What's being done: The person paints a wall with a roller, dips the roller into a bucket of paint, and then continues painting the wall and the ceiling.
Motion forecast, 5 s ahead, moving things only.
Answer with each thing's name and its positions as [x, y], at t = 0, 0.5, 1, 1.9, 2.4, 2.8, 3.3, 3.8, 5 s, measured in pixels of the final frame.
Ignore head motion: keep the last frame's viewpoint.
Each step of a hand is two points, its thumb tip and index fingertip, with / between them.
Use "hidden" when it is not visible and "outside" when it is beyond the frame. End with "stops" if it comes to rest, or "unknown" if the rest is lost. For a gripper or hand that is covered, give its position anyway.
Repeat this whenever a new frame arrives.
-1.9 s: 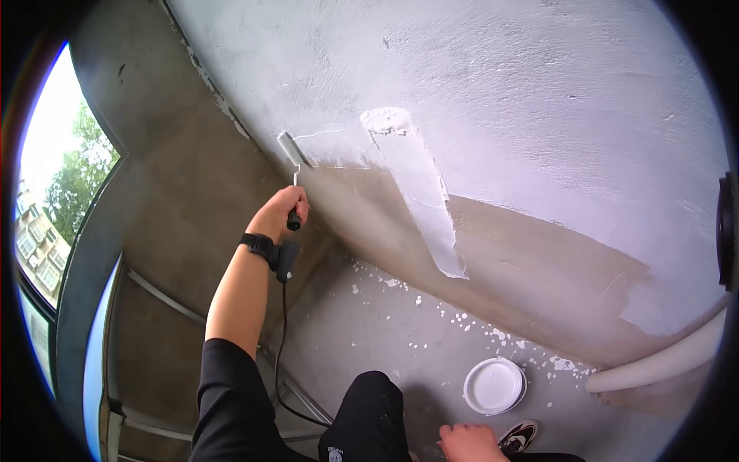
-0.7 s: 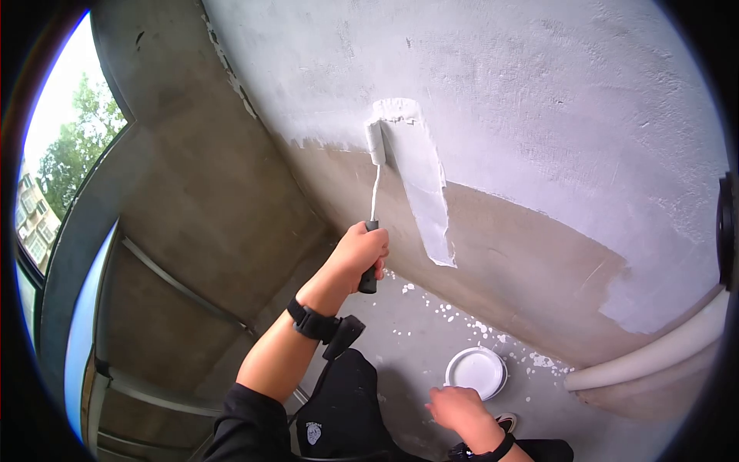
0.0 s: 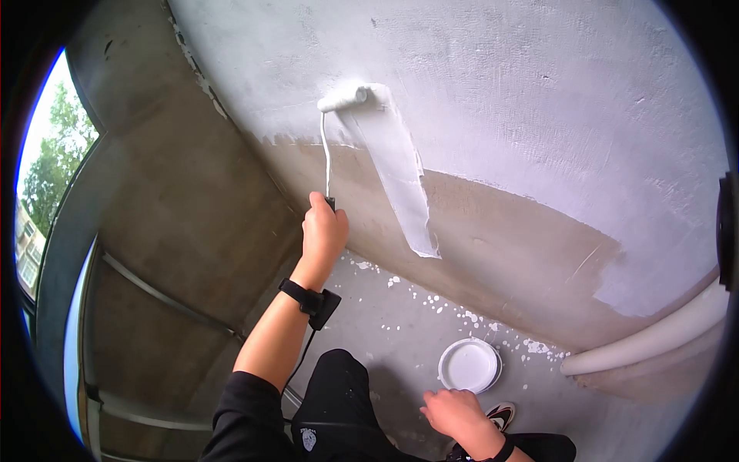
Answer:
small paint roller with black handle: [327, 152] [339, 183] [367, 233] [387, 268] [328, 204] [321, 174] [283, 202] [353, 113] [407, 163]
left hand: [335, 212]/[323, 207] [346, 236]/[337, 231] [374, 275]/[367, 269] [387, 309]/[380, 305] [330, 238]/[341, 242] [327, 198]/[341, 206] [281, 228]/[306, 243] [388, 128]/[403, 153] [446, 168]/[448, 203]
right hand: [424, 410]/[435, 406] [421, 416]/[430, 412] [419, 412]/[420, 411] [417, 439]/[416, 433] [406, 385]/[405, 382] [352, 392]/[343, 383] [332, 375]/[326, 380] [389, 143]/[373, 166] [465, 186]/[448, 209]

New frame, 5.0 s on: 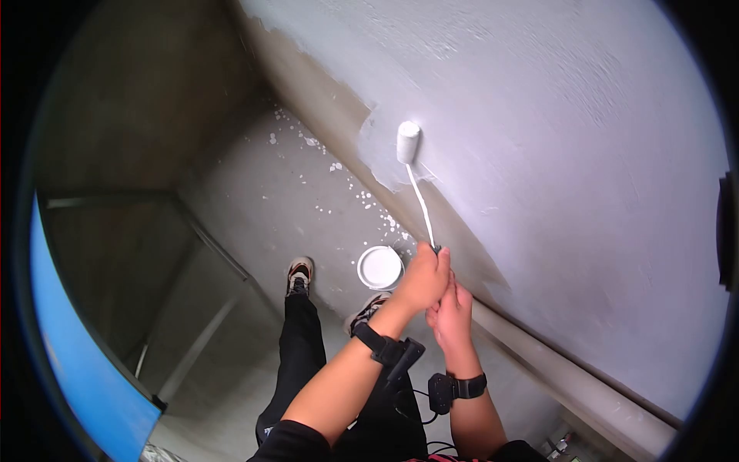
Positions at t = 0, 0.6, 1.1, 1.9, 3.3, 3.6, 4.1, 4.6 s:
small paint roller with black handle: [420, 199] [394, 187] [461, 256] [460, 260] [431, 233] [411, 229] [405, 233] [442, 248]
left hand: [447, 247]/[432, 258] [283, 300]/[280, 302] [270, 439]/[268, 437] [263, 414]/[261, 423] [146, 385]/[140, 393] [144, 382]/[139, 388] [146, 381]/[141, 382] [144, 380]/[141, 381]
right hand: [450, 273]/[431, 272] [411, 256]/[393, 269] [469, 328]/[452, 337] [460, 324]/[450, 326] [394, 277]/[368, 282] [380, 266]/[359, 273] [381, 267]/[359, 277] [405, 297]/[380, 307]

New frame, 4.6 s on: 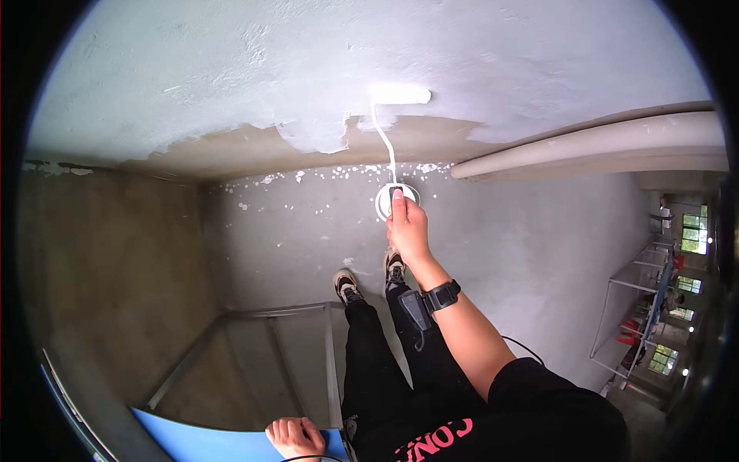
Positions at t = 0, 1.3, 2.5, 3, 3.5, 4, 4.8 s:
small paint roller with black handle: [387, 143] [278, 150] [487, 157] [491, 160] [483, 161] [487, 180] [498, 160]
right hand: [397, 193]/[392, 216] [311, 176]/[327, 175] [500, 190]/[507, 199] [500, 191]/[507, 201] [483, 196]/[487, 205] [498, 216]/[495, 218] [503, 187]/[506, 196]

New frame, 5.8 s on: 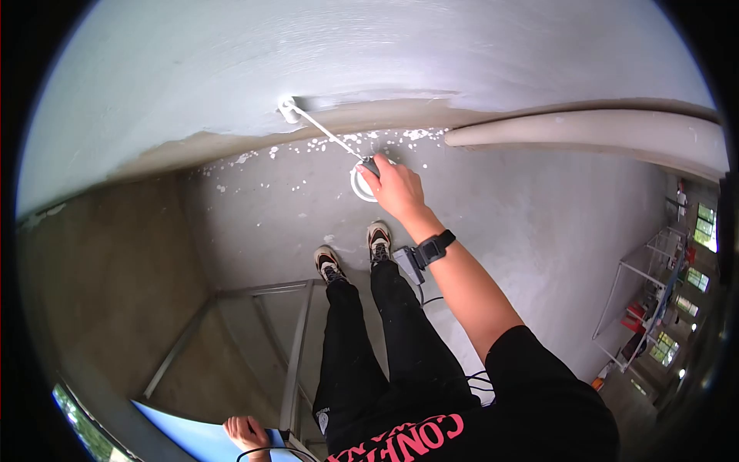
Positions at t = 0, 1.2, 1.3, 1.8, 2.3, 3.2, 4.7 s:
small paint roller with black handle: [329, 135] [477, 139] [452, 137] [375, 133] [392, 144] [407, 145] [391, 135]
white paint bucket: [369, 181] [369, 181] [369, 181] [369, 181] [369, 181] [356, 200] [163, 381]
left hand: [250, 418]/[250, 424] [252, 418]/[251, 422] [252, 418]/[251, 422] [249, 413]/[248, 419] [385, 206]/[378, 202] [341, 204]/[355, 200] [123, 426]/[125, 416]
right hand: [360, 169]/[378, 167] [486, 176]/[492, 183] [465, 176]/[473, 182] [406, 173]/[419, 170] [425, 174]/[432, 170] [439, 188]/[448, 187] [392, 153]/[398, 175]

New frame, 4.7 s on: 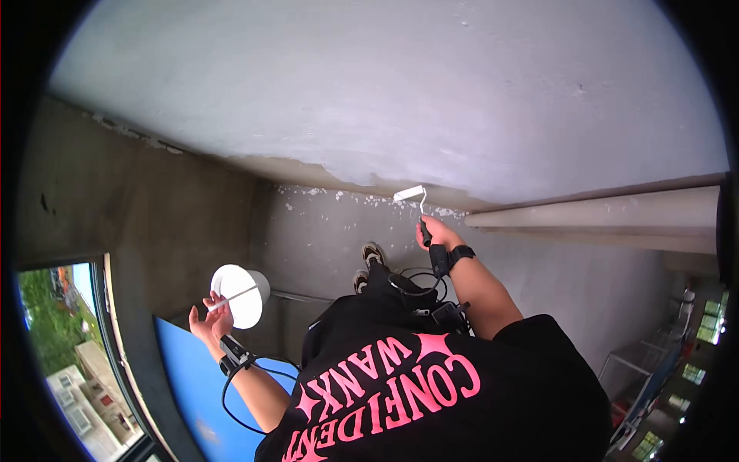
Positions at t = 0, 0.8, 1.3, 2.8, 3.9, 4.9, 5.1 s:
small paint roller with black handle: [421, 207] [410, 190] [408, 183] [374, 203] [380, 186] stops
white paint bucket: [239, 296] [235, 290] [233, 279] [237, 291] [234, 293] [230, 285] [234, 286]
left hand: [193, 306]/[204, 300] [194, 298]/[205, 297] [202, 291]/[211, 290] [211, 299]/[218, 299] [207, 303]/[213, 304] [202, 293]/[210, 291] [208, 296]/[215, 295]
right hand: [420, 216]/[420, 226] [412, 191]/[408, 196] [412, 185]/[410, 193] [373, 204]/[371, 210] [380, 192]/[380, 195] [381, 192]/[381, 196] [375, 191]/[374, 194]

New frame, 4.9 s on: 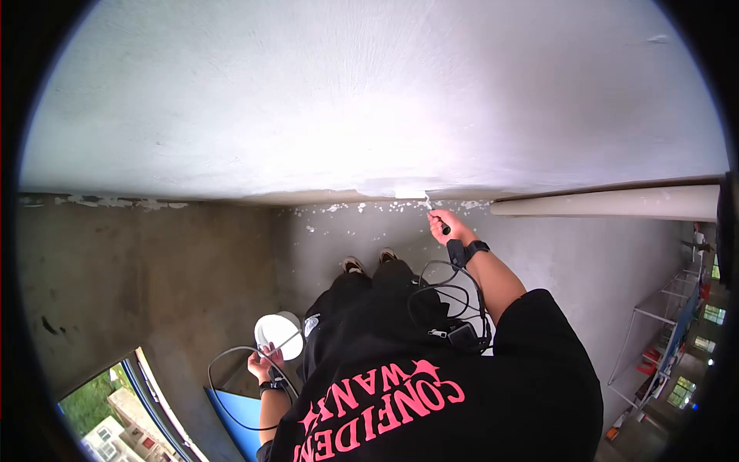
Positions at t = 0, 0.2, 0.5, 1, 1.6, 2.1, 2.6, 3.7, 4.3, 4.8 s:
small paint roller with black handle: [430, 204] [418, 204] [413, 204] [439, 205] [428, 204] [420, 204] [435, 205] [349, 215] [340, 218] [351, 205]
white paint bucket: [279, 335] [282, 333] [288, 339] [294, 347] [279, 330] [287, 331] [293, 343] [251, 325] [242, 320] [240, 329]
left hand: [253, 353]/[261, 348] [260, 353]/[266, 351] [270, 355]/[276, 356] [272, 362]/[280, 358] [256, 348]/[263, 343] [268, 347]/[275, 343] [273, 357]/[279, 356] [242, 333]/[244, 334] [232, 327]/[233, 328] [229, 339]/[232, 340]
right hand: [430, 211]/[432, 216] [417, 208]/[418, 211] [412, 208]/[413, 211] [447, 214]/[447, 220] [428, 210]/[430, 214] [418, 208]/[418, 212] [446, 215]/[444, 221] [355, 218]/[349, 226] [348, 217]/[343, 227] [350, 204]/[349, 212]

